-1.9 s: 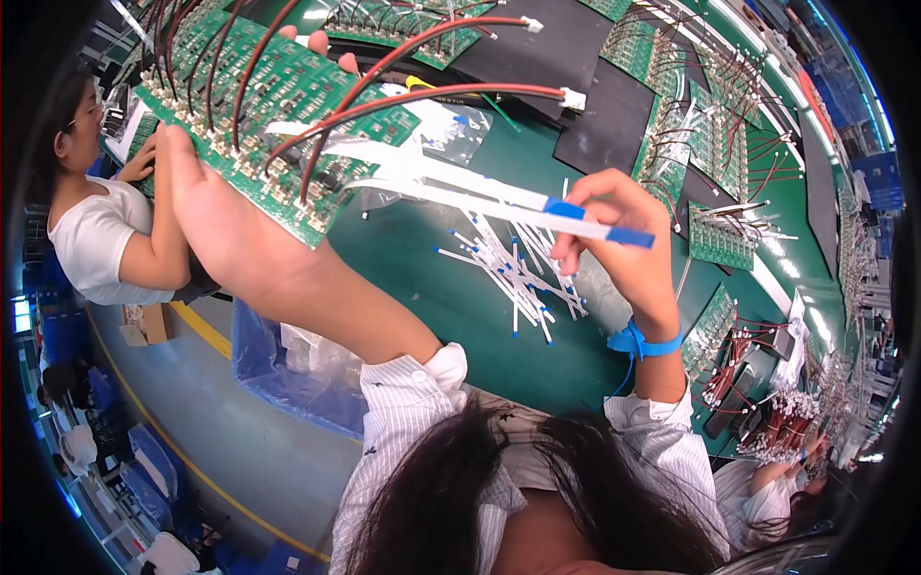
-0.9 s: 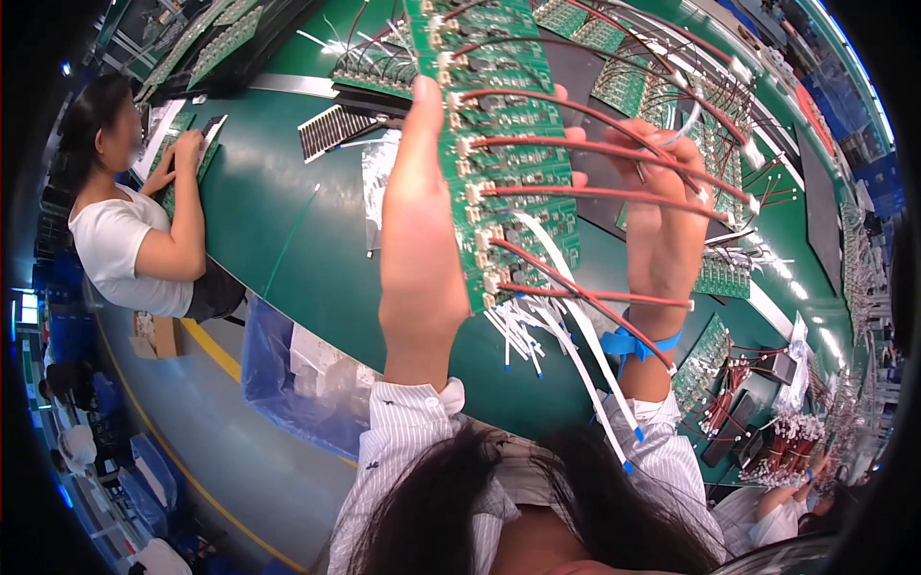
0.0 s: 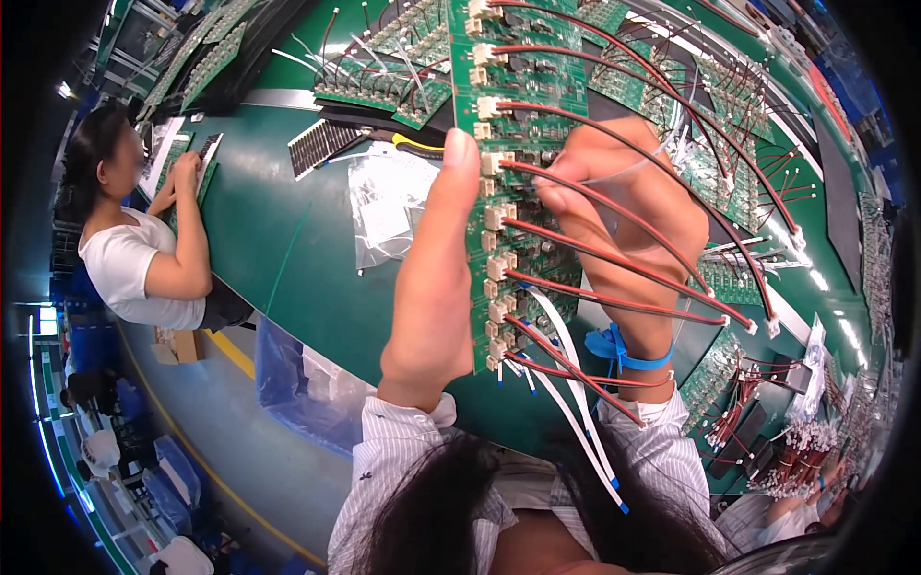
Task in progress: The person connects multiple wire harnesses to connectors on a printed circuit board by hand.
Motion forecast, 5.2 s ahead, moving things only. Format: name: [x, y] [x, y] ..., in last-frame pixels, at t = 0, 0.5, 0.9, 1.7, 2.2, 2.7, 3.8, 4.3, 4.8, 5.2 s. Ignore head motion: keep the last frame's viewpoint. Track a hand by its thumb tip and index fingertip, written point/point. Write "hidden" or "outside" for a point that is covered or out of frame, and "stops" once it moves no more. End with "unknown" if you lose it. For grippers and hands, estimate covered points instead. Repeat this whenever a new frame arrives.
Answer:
green circuit board panel with red and black wires: [524, 180] [518, 180] [527, 175] [515, 181] [523, 186] [527, 183] [561, 162] [535, 179] stops
white ribbon cable with blue tips: [640, 165] [641, 167] [634, 138] [608, 111] [604, 114] [611, 117] hidden [670, 110] [587, 81] hidden
left hand: [421, 138]/[547, 114] [409, 138]/[547, 139] [452, 136]/[568, 157] [428, 136]/[536, 121] [456, 143]/[562, 127] [460, 147]/[564, 141] [507, 135]/[566, 132] [473, 137]/[562, 130] [456, 138]/[553, 125] [479, 141]/[562, 136]
right hand: [542, 195]/[558, 169] [544, 191]/[561, 167] [547, 184]/[566, 168] [545, 191]/[555, 164] [548, 196]/[568, 175] [544, 191]/[563, 174] [607, 173]/[623, 113] [561, 168]/[652, 86] [547, 186]/[593, 110] [548, 204]/[566, 175]

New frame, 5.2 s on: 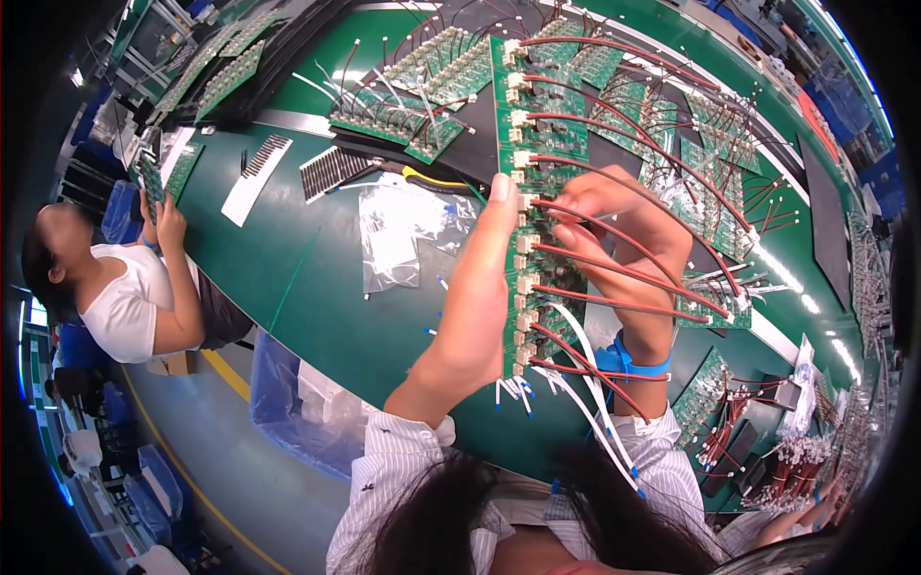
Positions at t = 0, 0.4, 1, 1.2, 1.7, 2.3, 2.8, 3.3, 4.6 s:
green circuit board panel with red and black wires: [544, 213] [544, 212] [543, 211] [543, 213] [541, 206] [533, 204] [544, 208] [560, 208] [567, 207]
white ribbon cable with blue tips: hidden hidden hidden hidden hidden hidden hidden [655, 235] [676, 253]
left hand: [496, 179]/[565, 176] [496, 179]/[571, 177] [497, 185]/[565, 173] [500, 190]/[562, 174] [482, 184]/[570, 193] [477, 178]/[561, 178] [491, 177]/[570, 179] [518, 188]/[594, 208] [521, 184]/[591, 182]
right hand: [552, 236]/[569, 211] [552, 236]/[569, 212] [555, 229]/[567, 211] [554, 227]/[565, 211] [545, 231]/[558, 216] [547, 223]/[557, 204] [574, 211]/[585, 184] [573, 215]/[585, 181] [584, 202]/[600, 186]

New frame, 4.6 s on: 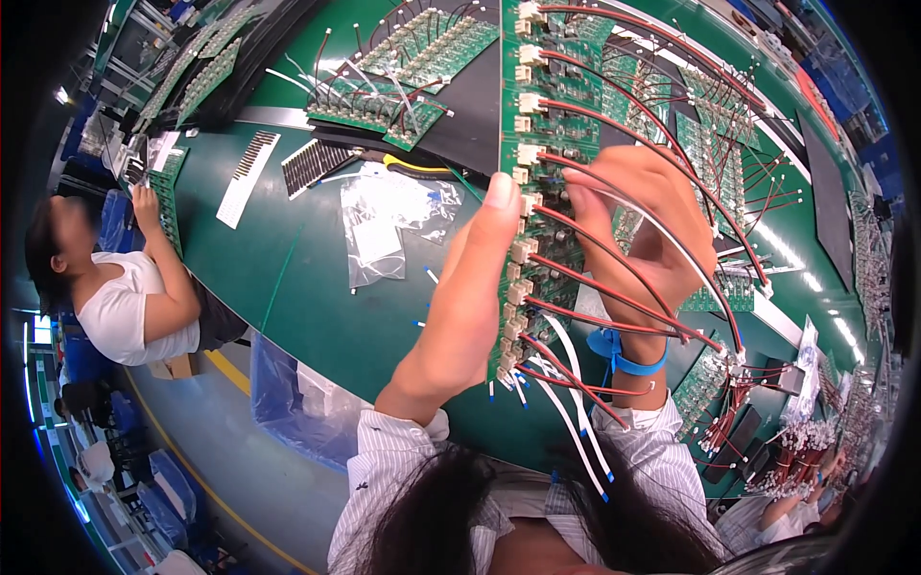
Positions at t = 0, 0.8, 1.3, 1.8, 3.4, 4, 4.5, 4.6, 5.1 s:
green circuit board panel with red and black wires: [544, 194] [538, 185] [539, 180] [527, 193] [498, 189] [504, 184] [489, 185] [490, 183] [493, 177]
white ribbon cable with blue tips: [669, 241] [652, 245] [658, 236] [646, 262] [599, 282] [609, 275] [610, 268] [611, 263] [601, 274]
left hand: [488, 172]/[572, 165] [497, 184]/[517, 129] [496, 185]/[513, 126] [522, 210]/[504, 138] [509, 240]/[460, 146] [510, 235]/[468, 140] [485, 223]/[462, 129] [485, 221]/[474, 129] [479, 217]/[482, 130]
right hand: [566, 187]/[580, 169] [556, 191]/[571, 173] [550, 183]/[567, 170] [543, 214]/[553, 190] [521, 241]/[524, 209] [523, 237]/[522, 198] [523, 218]/[525, 191] [521, 215]/[522, 188] [516, 208]/[523, 177]

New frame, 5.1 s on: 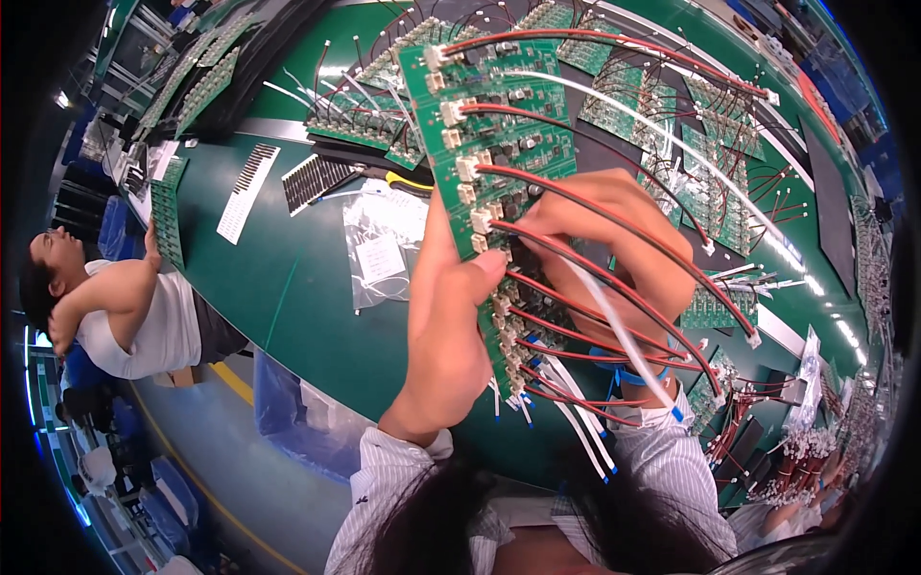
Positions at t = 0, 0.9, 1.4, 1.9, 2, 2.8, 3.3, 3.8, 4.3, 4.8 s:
green circuit board panel with red and black wires: [504, 216] [541, 229] [542, 227] [523, 230] [513, 232] [495, 226] [525, 236] [519, 256] [502, 251] [496, 249]
white ribbon cable with blue tips: [612, 316] [635, 275] [629, 289] [604, 314] [600, 320] [607, 296] [637, 243] [642, 272] [635, 251] [623, 246]
left hand: [490, 261]/[491, 162] [524, 280]/[527, 167] [526, 280]/[529, 167] [508, 253]/[492, 157] [505, 255]/[481, 157] [503, 256]/[480, 162] [434, 214]/[523, 156] [443, 215]/[530, 163] [415, 207]/[518, 151] [426, 191]/[514, 137]
right hand: [526, 246]/[535, 218] [557, 216]/[576, 194] [546, 224]/[564, 200] [537, 264]/[542, 218] [535, 268]/[538, 220] [518, 255]/[547, 215] [536, 233]/[553, 215] [538, 246]/[555, 221] [522, 238]/[538, 205] [527, 227]/[532, 207]

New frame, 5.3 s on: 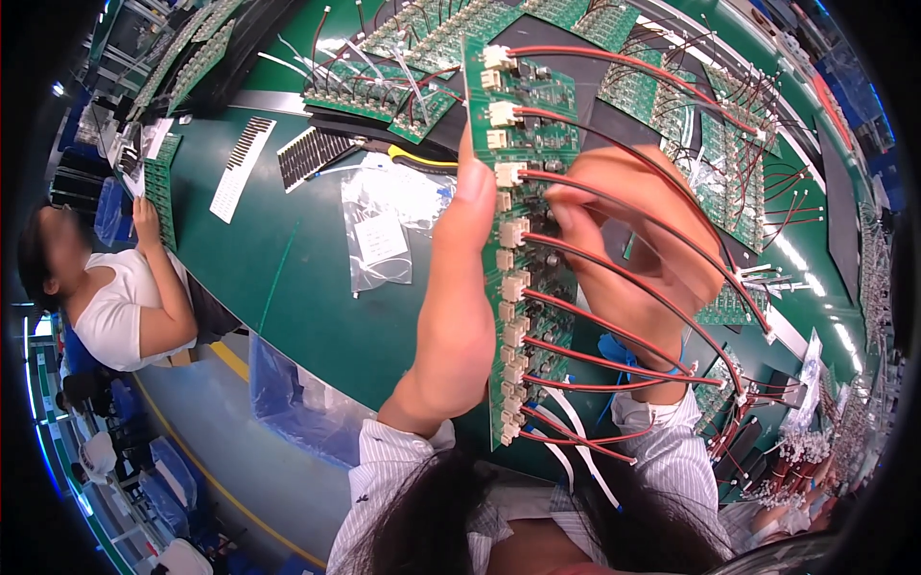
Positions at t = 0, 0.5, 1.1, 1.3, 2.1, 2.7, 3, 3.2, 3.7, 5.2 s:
green circuit board panel with red and black wires: [530, 237] [532, 238] [518, 235] [526, 234] [521, 231] [522, 236] [531, 239] [529, 244] [525, 250] [568, 255]
white ribbon cable with blue tips: [662, 247] [655, 245] [653, 265] [655, 264] [626, 269] [620, 282] [618, 282] [613, 286] [605, 304] [662, 250]
left hand: [459, 138]/[538, 95] [482, 118]/[527, 97] [455, 147]/[498, 90] [469, 142]/[505, 86] [469, 114]/[500, 73] [459, 172]/[494, 105] [475, 186]/[506, 126] [476, 190]/[516, 136] [478, 193]/[511, 129] [559, 175]/[572, 116]
right hand: [559, 202]/[566, 187] [558, 207]/[568, 181] [553, 203]/[555, 177] [559, 203]/[559, 177] [542, 212]/[549, 181] [551, 203]/[546, 184] [555, 206]/[545, 190] [545, 228]/[542, 197] [545, 247]/[544, 205] [584, 203]/[611, 183]

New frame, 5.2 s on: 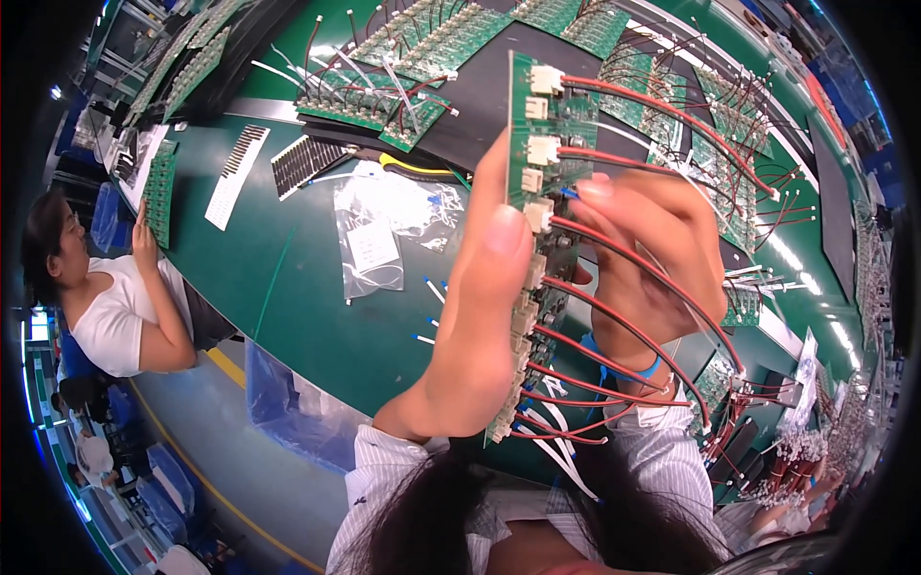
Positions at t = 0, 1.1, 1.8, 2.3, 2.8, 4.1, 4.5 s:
green circuit board panel with red and black wires: [544, 259] [546, 263] [547, 259] [555, 263] [547, 258] [288, 247] [339, 349]
white ribbon cable with blue tips: [640, 252] [646, 258] [657, 266] [653, 299] [635, 305] [534, 251] hidden
left hand: [526, 181]/[550, 121] [526, 200]/[540, 120] [556, 218]/[546, 120] [559, 232]/[554, 129] [512, 209]/[517, 101] [216, 216]/[262, 157] [277, 317]/[309, 283]
right hand: [562, 208]/[586, 187] [561, 205]/[600, 184] [581, 201]/[600, 188] [574, 203]/[579, 189] [567, 200]/[564, 182] [547, 312]/[558, 320] [547, 345]/[563, 347]

